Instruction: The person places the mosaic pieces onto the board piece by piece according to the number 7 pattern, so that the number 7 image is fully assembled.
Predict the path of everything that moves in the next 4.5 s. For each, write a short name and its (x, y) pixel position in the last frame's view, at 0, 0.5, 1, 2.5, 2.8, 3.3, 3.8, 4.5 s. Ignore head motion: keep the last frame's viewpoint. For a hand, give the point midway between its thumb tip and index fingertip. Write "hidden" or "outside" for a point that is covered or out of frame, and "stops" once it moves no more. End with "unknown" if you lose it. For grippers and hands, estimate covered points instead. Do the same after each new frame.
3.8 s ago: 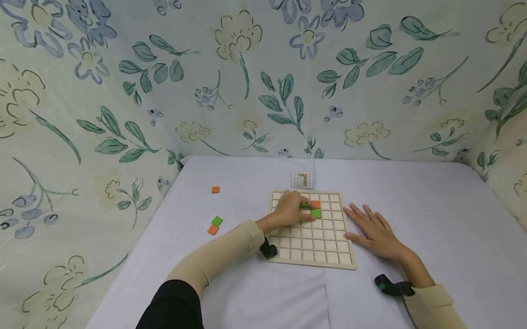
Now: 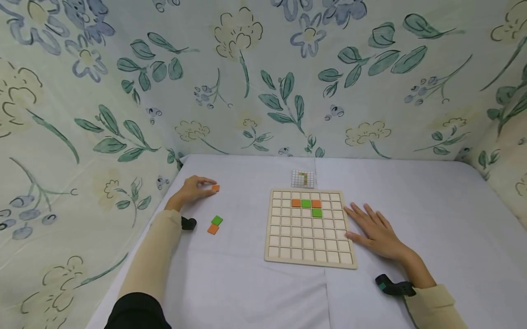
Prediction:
orange square mosaic tile: (216, 188) (217, 187) (243, 186) (313, 212) (320, 218) (318, 222) stops
left hand: (218, 187) (219, 187) (246, 187) (318, 215) (324, 221) stops

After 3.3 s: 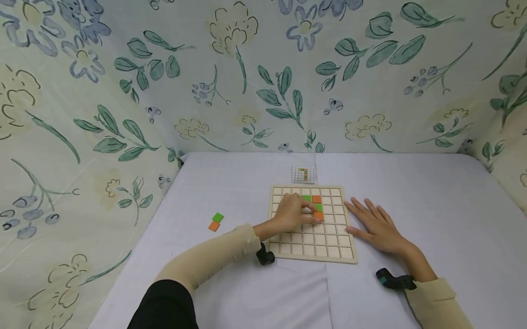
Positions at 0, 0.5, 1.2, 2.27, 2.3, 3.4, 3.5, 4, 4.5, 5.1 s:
green square mosaic tile: (217, 218) (217, 218) (217, 218) (217, 218) (217, 218) (217, 218) (217, 218) (218, 218) (218, 217) (225, 205)
left hand: (324, 218) (323, 220) (324, 219) (265, 200) (262, 199) (217, 215) (217, 216) (219, 219) (220, 217) (227, 207)

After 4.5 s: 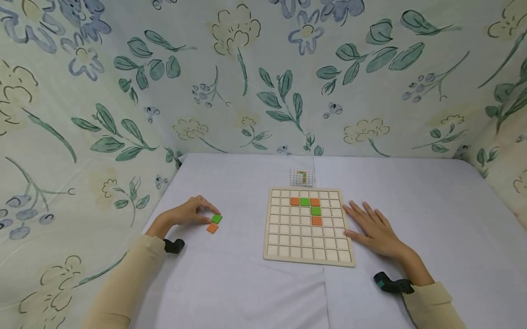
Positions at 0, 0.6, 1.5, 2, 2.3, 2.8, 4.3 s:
green square mosaic tile: (217, 219) (224, 206) (278, 213) (305, 219) (314, 225) (319, 227) (318, 231)
left hand: (218, 219) (225, 209) (280, 215) (308, 220) (318, 226) (323, 229) (309, 219)

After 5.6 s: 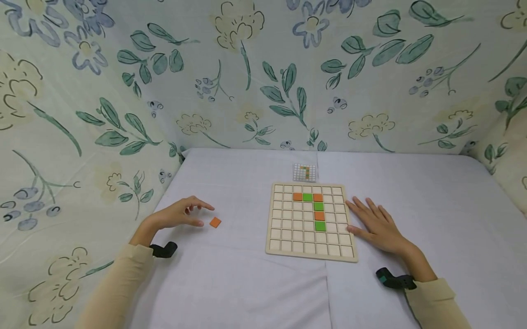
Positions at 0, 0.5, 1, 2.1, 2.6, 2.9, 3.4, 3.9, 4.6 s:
orange square mosaic tile: (215, 222) (215, 222) (215, 223) (238, 216) (267, 218) (287, 221) (318, 229) (322, 235) hidden
left hand: (211, 218) (216, 221) (216, 223) (239, 218) (270, 220) (289, 223) (321, 231) (327, 237) unknown

